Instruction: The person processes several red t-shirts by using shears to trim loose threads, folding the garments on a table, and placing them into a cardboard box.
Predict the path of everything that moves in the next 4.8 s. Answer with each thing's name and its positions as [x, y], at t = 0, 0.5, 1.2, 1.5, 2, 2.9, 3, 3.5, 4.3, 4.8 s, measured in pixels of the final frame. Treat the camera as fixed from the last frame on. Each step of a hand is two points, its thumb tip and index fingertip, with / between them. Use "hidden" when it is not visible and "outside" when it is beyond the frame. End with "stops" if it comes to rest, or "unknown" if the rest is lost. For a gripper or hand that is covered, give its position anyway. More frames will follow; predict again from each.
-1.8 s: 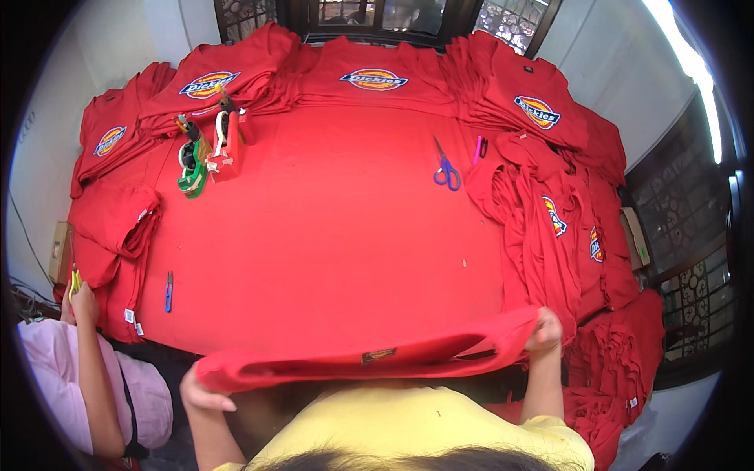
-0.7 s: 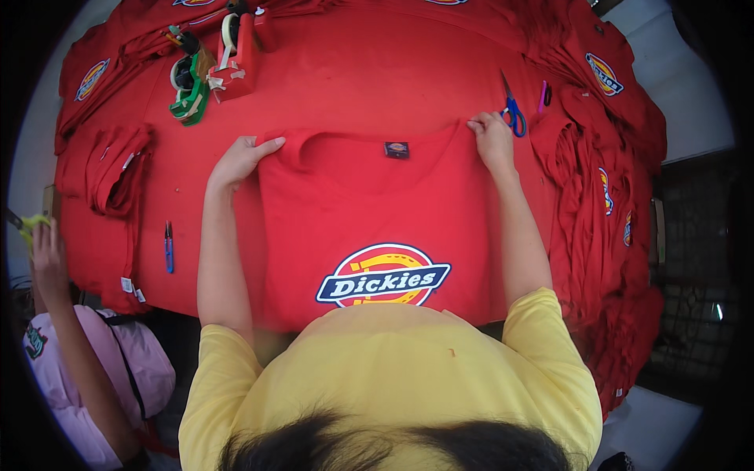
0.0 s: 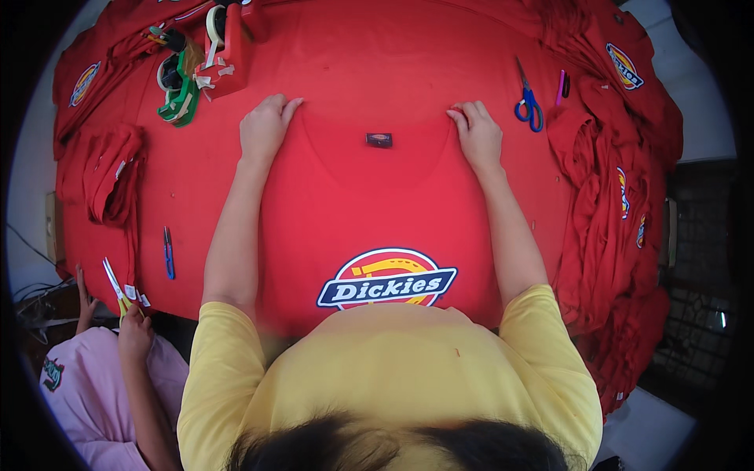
red sleeveless Dickies shirt: [377, 224] [377, 227] [378, 230] [379, 254] [378, 233] [399, 248] [403, 242] [397, 249] [398, 253] [409, 232]
left hand: [298, 102]/[277, 111] [296, 104]/[283, 105] [282, 150]/[280, 145] [274, 210]/[285, 204] [248, 145]/[238, 150] [356, 330]/[363, 317] [345, 325]/[354, 313] [317, 314]/[328, 302] [286, 280]/[283, 270] [477, 129]/[477, 121]
right hand: [454, 113]/[458, 110] [453, 107]/[460, 108] [469, 146]/[472, 140] [477, 211]/[473, 202] [446, 109]/[439, 88] [436, 242]/[415, 232] [387, 293]/[370, 286] [357, 319]/[360, 309] [482, 261]/[496, 255] [477, 267]/[490, 271]

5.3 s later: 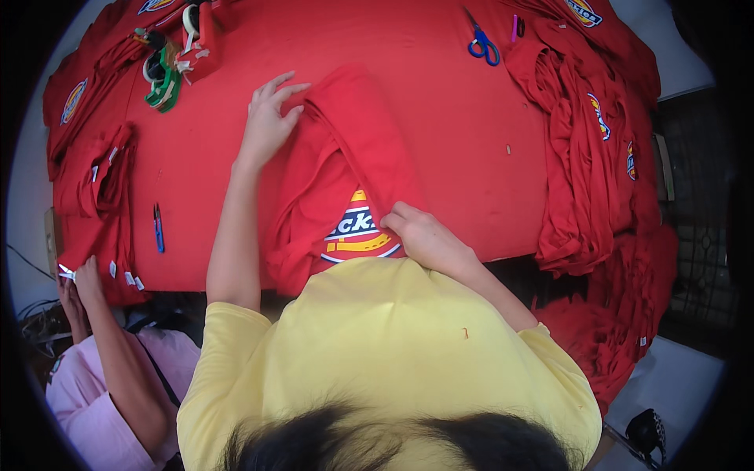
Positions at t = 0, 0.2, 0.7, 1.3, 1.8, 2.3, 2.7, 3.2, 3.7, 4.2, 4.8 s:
red sleeveless Dickies shirt: [348, 188] [345, 178] [369, 186] [362, 187] [361, 192] [376, 206] [351, 108] [348, 69] [359, 76] [354, 95] [363, 91]
left hand: [298, 107]/[304, 93] [364, 192]/[365, 181] [400, 238]/[392, 230] [417, 237]/[413, 231] [419, 433]/[456, 454] [265, 277]/[248, 266] [139, 29]/[138, 29] [234, 200]/[217, 174] [209, 186]/[208, 176] [204, 209]/[207, 194] [443, 156]/[461, 129]
right hand: [397, 237]/[389, 227] [400, 223]/[394, 215] [462, 187]/[459, 179] [442, 229]/[447, 226] [437, 232]/[446, 225] [524, 214]/[527, 212] outside [484, 144]/[491, 118] [509, 145]/[515, 136] [509, 173]/[501, 165] [456, 179]/[467, 153]

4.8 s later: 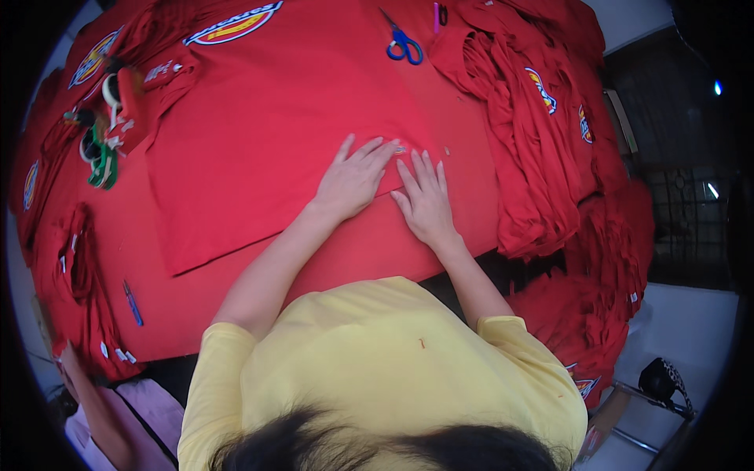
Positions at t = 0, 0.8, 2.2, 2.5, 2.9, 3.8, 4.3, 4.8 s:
red sleeveless Dickies shirt: [289, 124] [271, 138] [271, 139] [285, 132] [273, 121] [288, 105] stops
small packet of red labels: [159, 72] [159, 72] [159, 72] [159, 72] [159, 72] [159, 72] [157, 76] [83, 96]
left hand: [379, 174]/[392, 142] [244, 220]/[227, 187] [162, 265]/[164, 269] [160, 245]/[153, 250] [159, 220]/[154, 222] [151, 115]/[155, 108] [179, 75]/[156, 75] [87, 107]/[88, 89]
right hand: [398, 193]/[404, 164] [410, 166]/[420, 136] [455, 169]/[443, 167] [454, 142]/[446, 136] [423, 111]/[428, 111] [410, 66]/[417, 47] [390, 134]/[401, 112] unknown

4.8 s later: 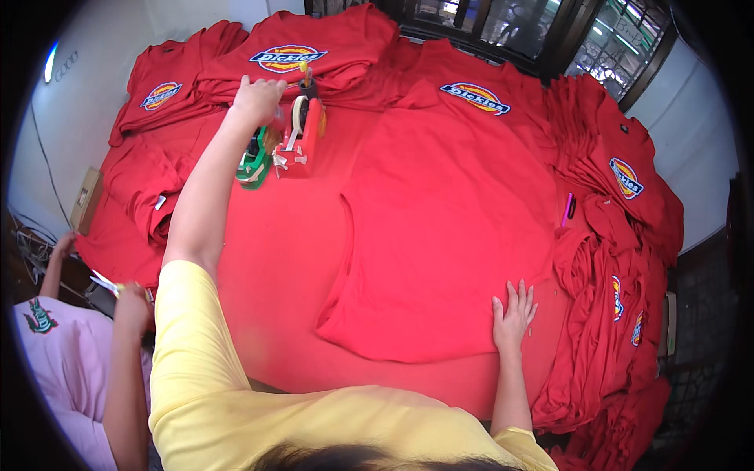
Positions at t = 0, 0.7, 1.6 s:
red sleeveless Dickies shirt: [438, 235] [437, 253] [425, 308]
left hand: [267, 105]/[275, 88] [302, 187]/[287, 184] [299, 345]/[294, 342]

